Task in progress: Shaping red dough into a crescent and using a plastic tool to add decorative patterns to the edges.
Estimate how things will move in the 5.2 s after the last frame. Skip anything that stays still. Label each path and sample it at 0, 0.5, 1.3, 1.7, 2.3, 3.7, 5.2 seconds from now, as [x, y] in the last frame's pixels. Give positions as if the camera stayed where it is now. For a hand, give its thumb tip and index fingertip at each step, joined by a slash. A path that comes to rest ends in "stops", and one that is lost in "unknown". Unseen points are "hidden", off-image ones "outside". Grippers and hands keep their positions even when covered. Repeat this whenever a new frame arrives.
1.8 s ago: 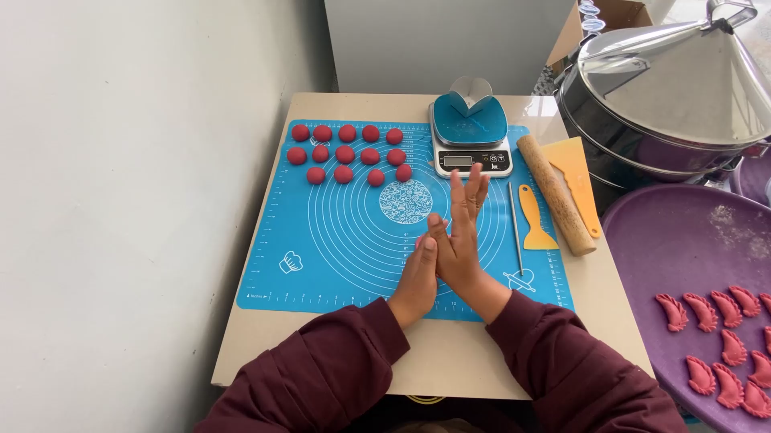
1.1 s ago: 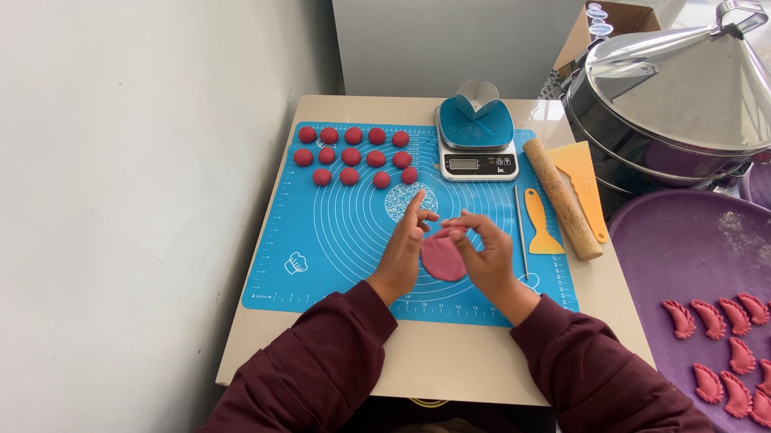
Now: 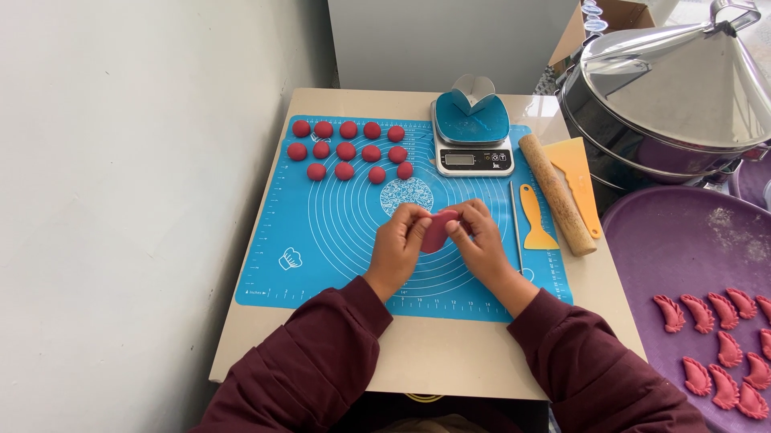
red dough piece: [436, 230] [437, 242] [430, 228] [428, 228] [422, 222] [437, 227] [444, 225]
left hand: [424, 217]/[428, 218] [442, 232]/[449, 225] [416, 211]/[436, 207] [433, 226]/[436, 209] [425, 219]/[429, 205] [441, 229]/[448, 214] [443, 229]/[448, 212]
right hand: [446, 217]/[439, 214] [440, 222]/[441, 216] [434, 234]/[432, 222] [437, 231]/[436, 217] [423, 249]/[423, 234] [443, 219]/[445, 203] [445, 222]/[445, 225]

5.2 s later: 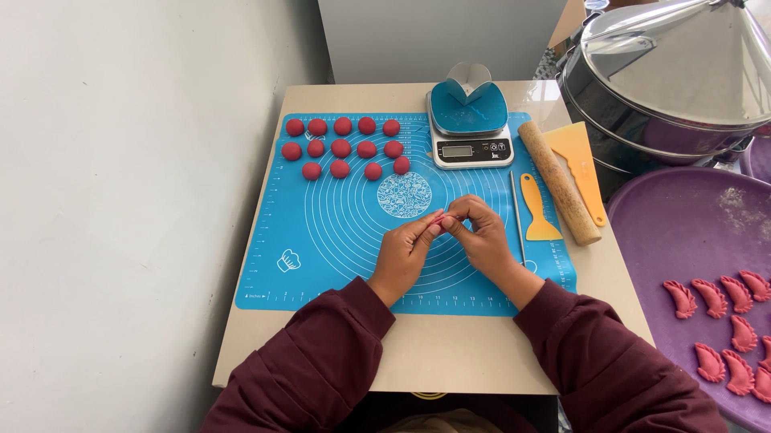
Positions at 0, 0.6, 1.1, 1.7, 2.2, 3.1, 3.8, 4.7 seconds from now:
left hand: [438, 225]/[444, 207] [443, 229]/[443, 209] [432, 224]/[435, 217] [425, 219]/[434, 205] [427, 219]/[436, 205] [432, 222]/[440, 210] [439, 226]/[443, 213] [448, 241]/[445, 226]

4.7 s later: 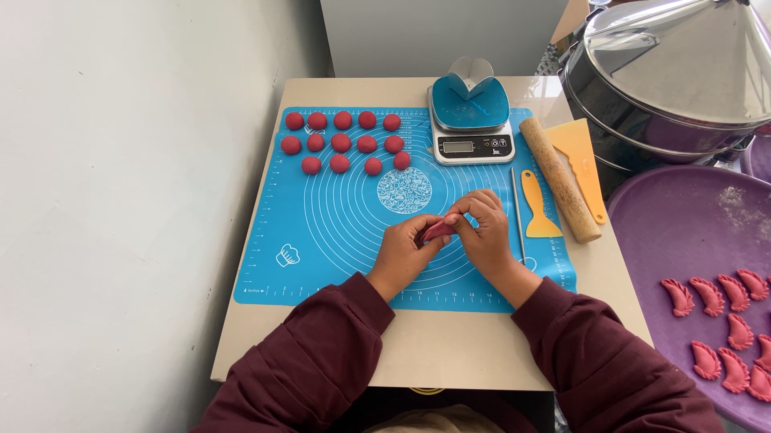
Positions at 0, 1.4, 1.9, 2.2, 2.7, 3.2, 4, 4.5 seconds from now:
right hand: [444, 213]/[445, 217] [437, 217]/[440, 217] [437, 218]/[438, 218] [452, 210]/[439, 210] [436, 225]/[436, 221] [438, 224]/[439, 222] [433, 227]/[437, 222] [440, 217]/[436, 209]

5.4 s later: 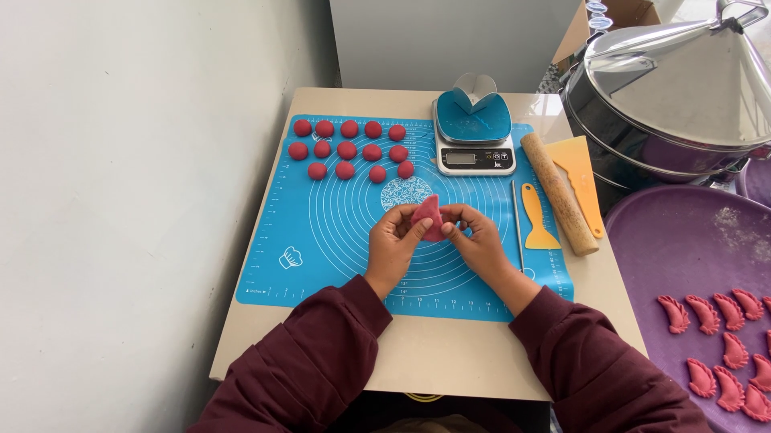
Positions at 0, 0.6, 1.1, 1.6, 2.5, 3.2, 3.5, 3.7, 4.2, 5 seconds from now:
left hand: [431, 220]/[427, 208] [430, 220]/[432, 220] [429, 219]/[431, 223] [430, 218]/[430, 217] [441, 226]/[439, 215] [438, 226]/[437, 226] [445, 230]/[441, 225] [440, 228]/[439, 227] [437, 225]/[439, 224] [433, 222]/[432, 220]
right hand: [436, 223]/[434, 216] [440, 221]/[433, 221] [439, 225]/[435, 225] [432, 227]/[431, 225] [431, 238]/[431, 228] [426, 243]/[427, 237] [426, 244]/[430, 239] [425, 243]/[427, 237] [427, 243]/[428, 235] [443, 224]/[441, 212]

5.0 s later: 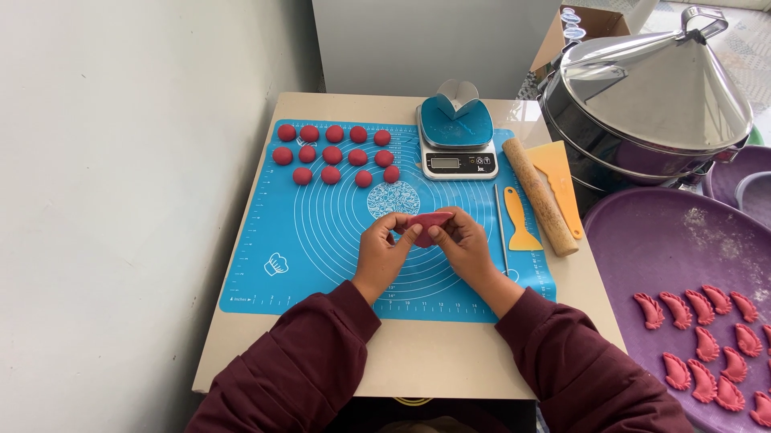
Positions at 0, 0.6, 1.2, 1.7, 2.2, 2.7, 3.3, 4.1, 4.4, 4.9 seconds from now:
left hand: [420, 225]/[418, 223] [419, 222]/[419, 226] [417, 222]/[415, 223] [415, 221]/[414, 221] [419, 223]/[425, 211] [421, 228]/[419, 204] [414, 224]/[422, 209] [417, 223]/[421, 219] [417, 225]/[420, 227] [421, 226]/[424, 219]
right hand: [429, 227]/[427, 215] [429, 230]/[434, 214] [420, 234]/[425, 216] [419, 235]/[422, 220] [418, 236]/[423, 223] [419, 236]/[423, 221] [417, 241]/[422, 228] [412, 247]/[417, 233] stops

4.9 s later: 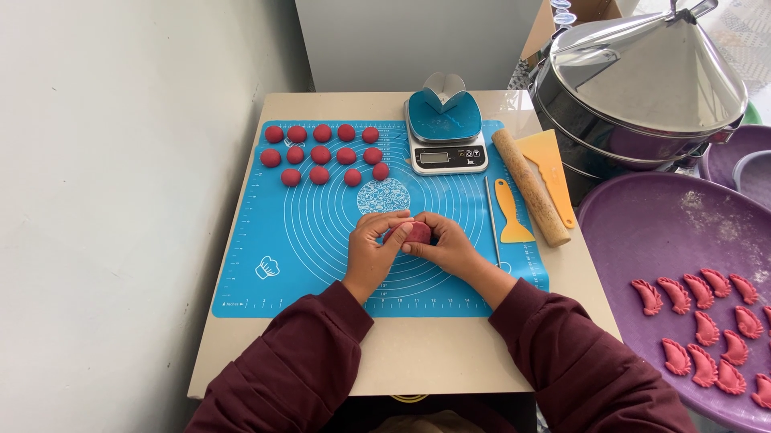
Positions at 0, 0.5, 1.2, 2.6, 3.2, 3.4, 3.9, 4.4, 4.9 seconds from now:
red dough piece: [414, 232] [408, 227] [406, 236] [412, 229] [405, 228] [407, 229] [407, 231] [404, 232] [412, 214]
right hand: [400, 248]/[406, 234] [403, 245]/[408, 233] [401, 246]/[404, 234] [403, 237]/[403, 231] [401, 240]/[404, 235] [401, 239]/[403, 234] [401, 240]/[404, 237] [400, 241]/[404, 238] [411, 220]/[417, 212]

